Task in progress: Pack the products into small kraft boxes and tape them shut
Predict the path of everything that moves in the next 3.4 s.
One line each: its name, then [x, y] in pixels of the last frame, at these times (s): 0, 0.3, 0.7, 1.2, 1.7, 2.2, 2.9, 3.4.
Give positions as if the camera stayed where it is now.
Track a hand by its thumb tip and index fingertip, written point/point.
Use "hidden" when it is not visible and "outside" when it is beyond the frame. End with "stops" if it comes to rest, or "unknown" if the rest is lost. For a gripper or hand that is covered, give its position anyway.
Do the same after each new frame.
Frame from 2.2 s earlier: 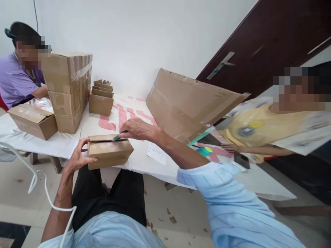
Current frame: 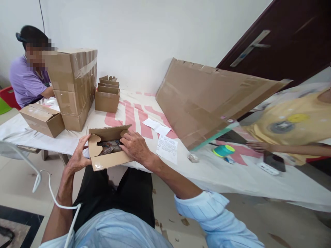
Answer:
blue snack bag: [110, 147] [110, 147] [106, 145] [107, 145] [113, 127] [106, 100] [107, 107] [119, 70]
left hand: [97, 159]/[91, 134] [96, 156]/[92, 132] [96, 154]/[91, 131] [97, 155]/[92, 130] [91, 146]/[88, 123] [93, 106]/[89, 106] [97, 109]/[93, 111] [100, 86]/[93, 83]
right hand: [120, 144]/[121, 145] [113, 147]/[113, 145] [113, 145]/[112, 147] [112, 141]/[113, 144] [122, 117]/[125, 121] [130, 95]/[120, 100] [114, 106]/[117, 110] [134, 83]/[130, 81]

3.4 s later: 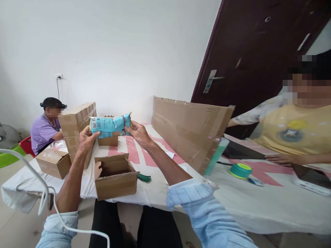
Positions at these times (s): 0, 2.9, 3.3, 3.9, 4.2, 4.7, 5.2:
small kraft box: [115, 178] [117, 143] [116, 141] [114, 138] stops
green utility knife: [143, 178] [143, 178] [143, 178] [140, 175] [142, 178] [153, 171] [153, 183]
left hand: [101, 132]/[97, 130] [108, 158]/[106, 163] [119, 158]/[118, 154] [116, 154]/[115, 146] [113, 162]/[115, 155] [101, 171]/[102, 167] [102, 194]/[100, 184]

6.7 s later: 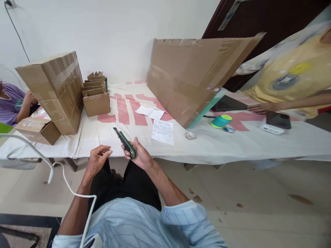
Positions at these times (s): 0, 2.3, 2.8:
green utility knife: [126, 143] [127, 136] [127, 136]
right hand: [133, 136]/[124, 144] [153, 143]/[153, 137] [160, 142]/[161, 138]

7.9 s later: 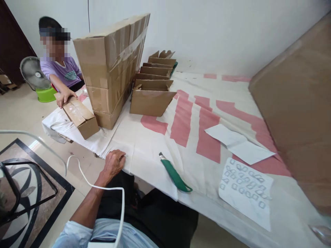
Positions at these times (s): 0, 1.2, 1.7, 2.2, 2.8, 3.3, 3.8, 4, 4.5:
small kraft box: [81, 117] [81, 117] [81, 117] [81, 117] [98, 132] [137, 151] [150, 156] [150, 157] [142, 156]
left hand: [123, 157]/[127, 156] [125, 155]/[128, 158] [126, 157]/[129, 159] [126, 161]/[130, 161] [98, 156]/[102, 159] [115, 159]/[114, 133] [134, 171]/[125, 136] [136, 173]/[126, 138] [125, 170]/[116, 139]

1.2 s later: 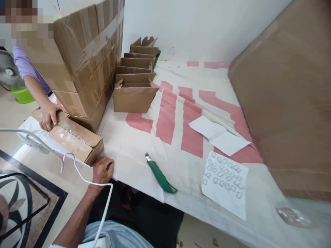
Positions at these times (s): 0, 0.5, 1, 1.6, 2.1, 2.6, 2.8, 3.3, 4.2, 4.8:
green utility knife: [160, 175] [160, 175] [160, 175] [160, 175] [160, 175] [160, 175] [164, 171] [163, 170] [132, 177] [124, 171]
small kraft box: [77, 140] [77, 140] [77, 140] [77, 143] [120, 164] [131, 173] [130, 175] [122, 174] [123, 182] [123, 181]
left hand: [111, 162]/[114, 165] [112, 164]/[115, 166] [112, 169]/[117, 169] [80, 171]/[85, 173] [98, 172]/[96, 140] [118, 184]/[106, 147] [121, 187]/[107, 150] [109, 184]/[97, 150] [108, 190]/[102, 163] [108, 188]/[102, 162]

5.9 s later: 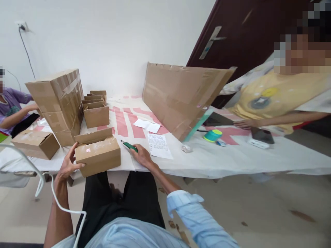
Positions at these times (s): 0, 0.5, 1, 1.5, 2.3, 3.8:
green utility knife: [130, 146] [125, 147] [121, 146] [125, 149] [133, 155] [133, 155]
small kraft box: [98, 154] [88, 153] [98, 154] [100, 155] [100, 156] [86, 134]
yellow snack box: hidden hidden hidden [100, 155] [99, 150] [104, 142]
left hand: [85, 163]/[78, 143] [71, 162]/[68, 145] [87, 166]/[80, 144] [84, 168]/[81, 146] [87, 172]/[81, 146] [100, 148]/[96, 142]
right hand: [131, 149]/[131, 147] [128, 151]/[127, 149] [112, 148]/[110, 141] [120, 165]/[118, 167] [103, 152]/[99, 148] [113, 144]/[111, 136]

